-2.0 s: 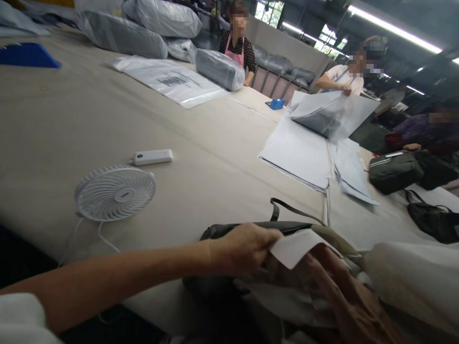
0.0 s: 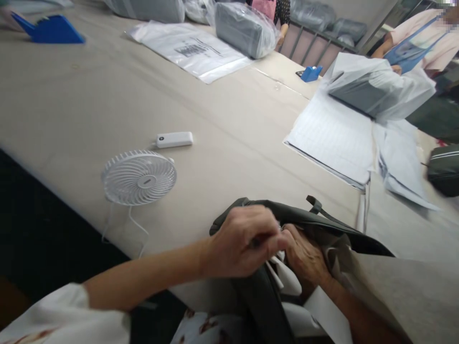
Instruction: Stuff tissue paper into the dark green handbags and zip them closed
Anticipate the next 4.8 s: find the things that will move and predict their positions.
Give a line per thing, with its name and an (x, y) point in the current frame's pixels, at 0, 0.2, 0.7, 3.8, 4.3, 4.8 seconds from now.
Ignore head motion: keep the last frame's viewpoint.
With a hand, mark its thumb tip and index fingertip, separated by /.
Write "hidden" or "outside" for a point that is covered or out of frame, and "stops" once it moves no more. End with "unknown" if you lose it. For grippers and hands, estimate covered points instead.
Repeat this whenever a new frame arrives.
dark green handbag: (294, 272) (300, 285) (306, 292) hidden hidden (271, 242)
left hand: (297, 246)/(285, 252) (286, 299)/(277, 295) outside/(277, 302) unknown
right hand: (287, 242)/(280, 245) (282, 244)/(278, 242) (282, 248)/(279, 232) unknown

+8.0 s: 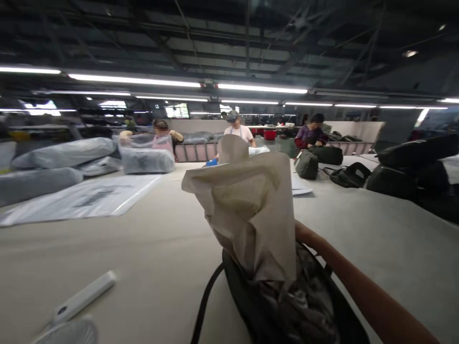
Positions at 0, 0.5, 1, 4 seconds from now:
dark green handbag: hidden (261, 290) (285, 296) (287, 284)
crumpled tissue paper: hidden (271, 223) (274, 213) (284, 219)

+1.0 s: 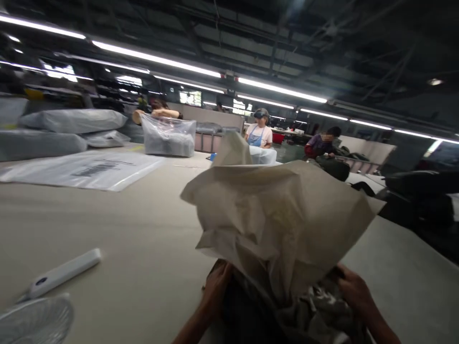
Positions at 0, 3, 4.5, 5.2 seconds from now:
dark green handbag: (276, 311) (288, 305) (243, 306) (253, 286)
crumpled tissue paper: (276, 220) (293, 231) (270, 256) (279, 278)
left hand: (235, 264)/(240, 268) (260, 257)/(268, 234) (245, 261)/(246, 256) (251, 247)/(249, 251)
right hand: (328, 270)/(323, 269) (239, 269)/(236, 224) (276, 310)/(252, 250) (273, 322)/(252, 282)

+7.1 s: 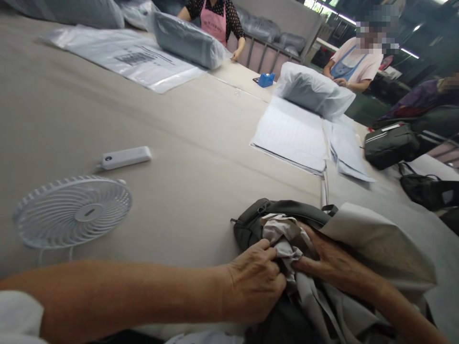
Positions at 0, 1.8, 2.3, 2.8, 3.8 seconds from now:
dark green handbag: (301, 272) (286, 238) (291, 249) (289, 239) (296, 250)
crumpled tissue paper: (337, 263) (340, 240) (354, 243) (351, 249) (347, 260)
left hand: (273, 292)/(269, 288) (296, 292)/(279, 285) (272, 302)/(255, 282) (292, 270)/(268, 272) (287, 257)/(273, 258)
right hand: (291, 261)/(287, 220) (284, 253)/(266, 233) (280, 259)/(259, 239) unknown

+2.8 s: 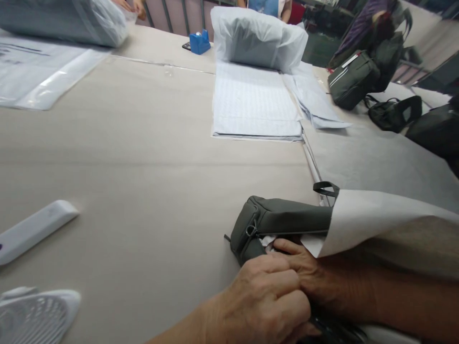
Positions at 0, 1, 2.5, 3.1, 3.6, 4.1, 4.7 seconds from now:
dark green handbag: (301, 263) (314, 274) (314, 248) (317, 262) (324, 271) (335, 272) (389, 298)
crumpled tissue paper: (375, 239) (368, 246) (314, 250) (346, 274) (341, 255) (332, 270) (372, 286)
left hand: (324, 325)/(292, 331) (308, 294)/(290, 300) (286, 206)/(295, 194) (293, 202)/(291, 190) (293, 192)/(288, 182) (261, 220)/(268, 203) (388, 293)/(415, 277)

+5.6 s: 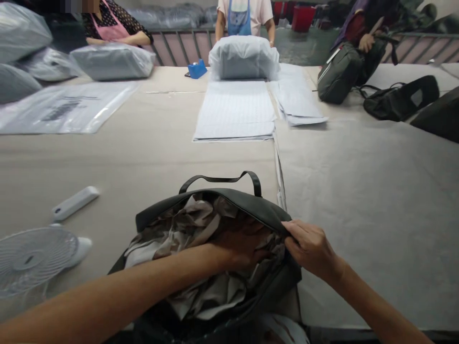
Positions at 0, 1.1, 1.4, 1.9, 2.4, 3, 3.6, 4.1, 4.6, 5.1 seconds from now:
dark green handbag: (212, 263) (230, 254) (212, 269) (195, 270) (205, 248) (220, 269) (208, 259) (209, 244) (178, 239) (201, 223)
crumpled tissue paper: (201, 253) (229, 250) (213, 258) (210, 259) (227, 234) (220, 255) (170, 245) (214, 236) (174, 235) (191, 220)
left hand: (268, 253)/(276, 227) (213, 213)/(220, 207) (217, 217)/(223, 209) (217, 215)/(225, 207) (210, 220)/(223, 211) (201, 284)/(222, 233) (208, 262)/(220, 231) (148, 228)/(107, 205) (160, 175)/(178, 164) (187, 191)/(200, 169)

